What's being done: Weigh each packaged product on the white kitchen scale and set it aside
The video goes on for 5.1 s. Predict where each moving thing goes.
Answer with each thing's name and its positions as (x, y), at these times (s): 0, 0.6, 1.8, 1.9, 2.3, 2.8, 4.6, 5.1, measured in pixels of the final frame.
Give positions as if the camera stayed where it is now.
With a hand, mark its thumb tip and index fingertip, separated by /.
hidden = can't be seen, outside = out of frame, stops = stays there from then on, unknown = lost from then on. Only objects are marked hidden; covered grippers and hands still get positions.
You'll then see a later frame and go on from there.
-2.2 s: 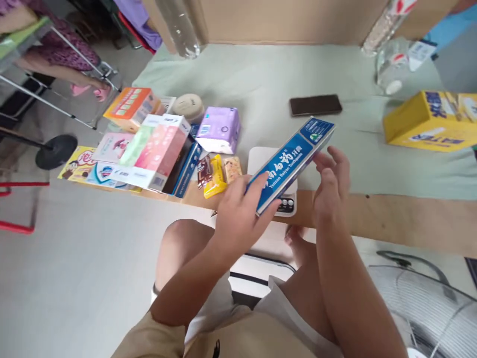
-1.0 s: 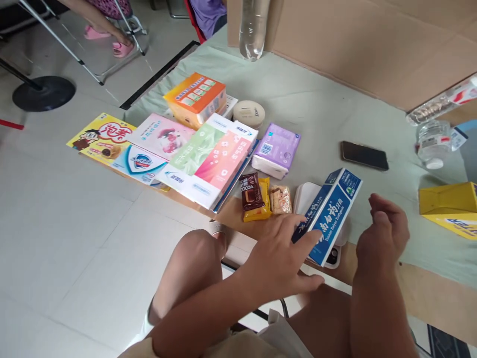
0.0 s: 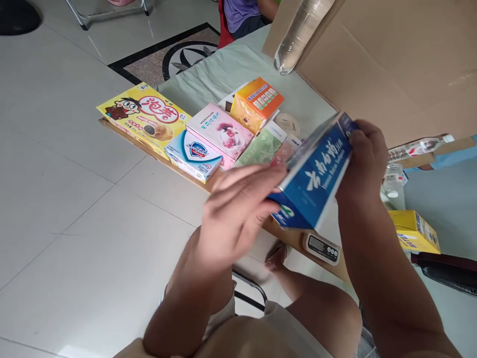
blue Yunnan Baiyao toothpaste box: (317, 171) (267, 147) (256, 134) stops
yellow COME ON water box: (414, 232) (414, 232) (414, 232) (414, 232) (414, 232) (416, 226) (371, 219) (358, 221)
left hand: (285, 209)/(299, 178) (229, 178)/(234, 157) unknown
right hand: (351, 137)/(350, 128) (289, 114)/(297, 107) (400, 242)/(394, 238) (396, 248)/(389, 243) (406, 256)/(402, 248) (411, 263)/(410, 256) unknown

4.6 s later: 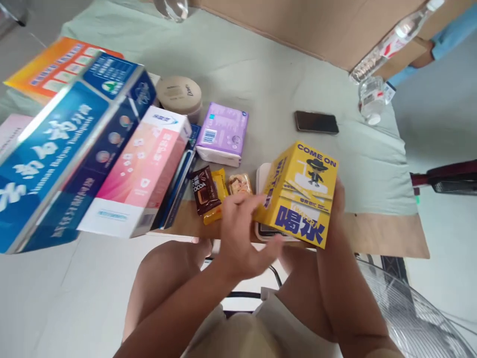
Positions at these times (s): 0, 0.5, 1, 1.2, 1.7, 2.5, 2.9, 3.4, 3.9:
yellow COME ON water box: (300, 195) (301, 194) (333, 197) (367, 170) (278, 118) (270, 127) stops
small clear-wrapped snack bar: (239, 185) (239, 185) (239, 185) (239, 185) (239, 185) (239, 185) (239, 185) (254, 191) (324, 200)
left hand: (285, 240)/(266, 200) (285, 242)/(268, 185) (305, 235)/(301, 182) (319, 219)/(331, 163) (272, 180)/(259, 158) (231, 173)/(242, 178) (176, 189)/(202, 203) (140, 213)/(192, 220) (275, 203)/(279, 213)

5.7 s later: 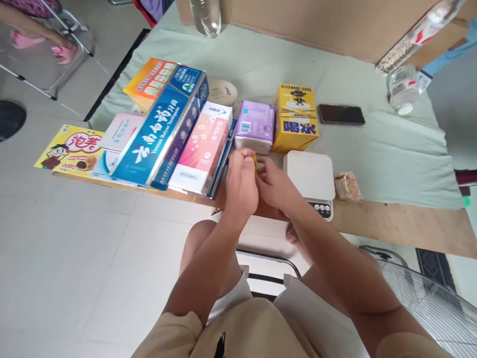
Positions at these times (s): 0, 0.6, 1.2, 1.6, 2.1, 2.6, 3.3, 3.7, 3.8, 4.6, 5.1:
yellow soap packet: (255, 167) (271, 173) (323, 167) (325, 166) (343, 158) (347, 168) (352, 178) stops
brown cocoa snack packet: (236, 172) (236, 172) (236, 172) (236, 172) (236, 172) (236, 172) (235, 164) (240, 169) (258, 167) (310, 175) (322, 165)
right hand: (255, 177)/(253, 162) (273, 175)/(284, 152) (354, 161)/(353, 158) (323, 170)/(325, 162) (321, 171)/(331, 152) unknown

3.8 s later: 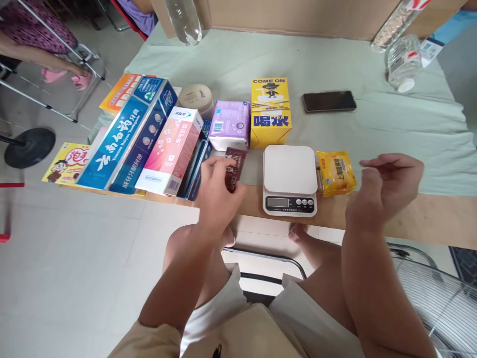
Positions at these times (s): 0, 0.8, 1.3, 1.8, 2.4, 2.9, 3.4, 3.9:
yellow COME ON water box: (270, 111) (270, 111) (270, 111) (270, 111) (270, 111) (269, 104) (314, 94) (303, 149)
brown cocoa snack packet: (234, 167) (286, 171) (295, 160) (380, 166) hidden hidden hidden hidden
left hand: (235, 184)/(238, 164) (264, 171)/(267, 169) (283, 180)/(292, 175) (299, 173)/(302, 169) (262, 147)/(264, 132) (271, 129)/(264, 109) (275, 175)/(299, 122) (268, 189)/(284, 171)
right hand: (357, 171)/(363, 164) (295, 174)/(293, 166) (293, 170)/(290, 157) (375, 170)/(383, 154) (332, 140)/(334, 129) (279, 116)/(276, 114) (341, 117)/(328, 105) (328, 164)/(317, 152)

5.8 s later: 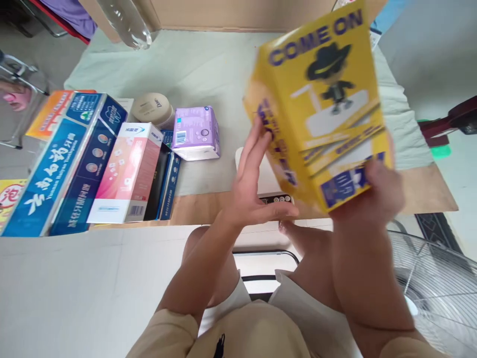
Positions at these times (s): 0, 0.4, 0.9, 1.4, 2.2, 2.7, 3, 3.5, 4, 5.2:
yellow COME ON water box: (320, 114) (379, 74) (339, 101) (314, 118) (319, 121) stops
purple soft tissue pack: (196, 132) (196, 132) (196, 132) (196, 132) (196, 132) (204, 116) (252, 145) (260, 156) (259, 153) (420, 132)
left hand: (290, 216)/(268, 126) (230, 155)/(230, 122) (228, 149)/(231, 120) (202, 154)/(212, 138) (171, 150)/(181, 133) (170, 151)/(176, 133) (201, 152)/(203, 139) (237, 156)/(232, 146) (239, 155)/(233, 149) (279, 172)/(278, 163)
right hand: (359, 154)/(343, 113) (416, 84)/(374, 84) unknown

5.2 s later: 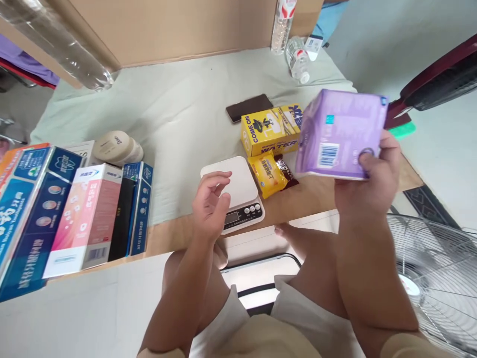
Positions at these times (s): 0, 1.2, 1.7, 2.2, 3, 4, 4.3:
purple soft tissue pack: (343, 134) hidden (311, 165) stops
pink toothpaste box: (85, 219) (85, 219) (94, 229) (201, 186) (201, 195) (292, 213) (313, 217)
left hand: (228, 193)/(228, 183) (125, 209)/(144, 214) unknown
right hand: (354, 159)/(361, 136) (209, 189)/(215, 167) (82, 191)/(106, 183) (188, 150)/(203, 137) (242, 205)/(247, 189) unknown

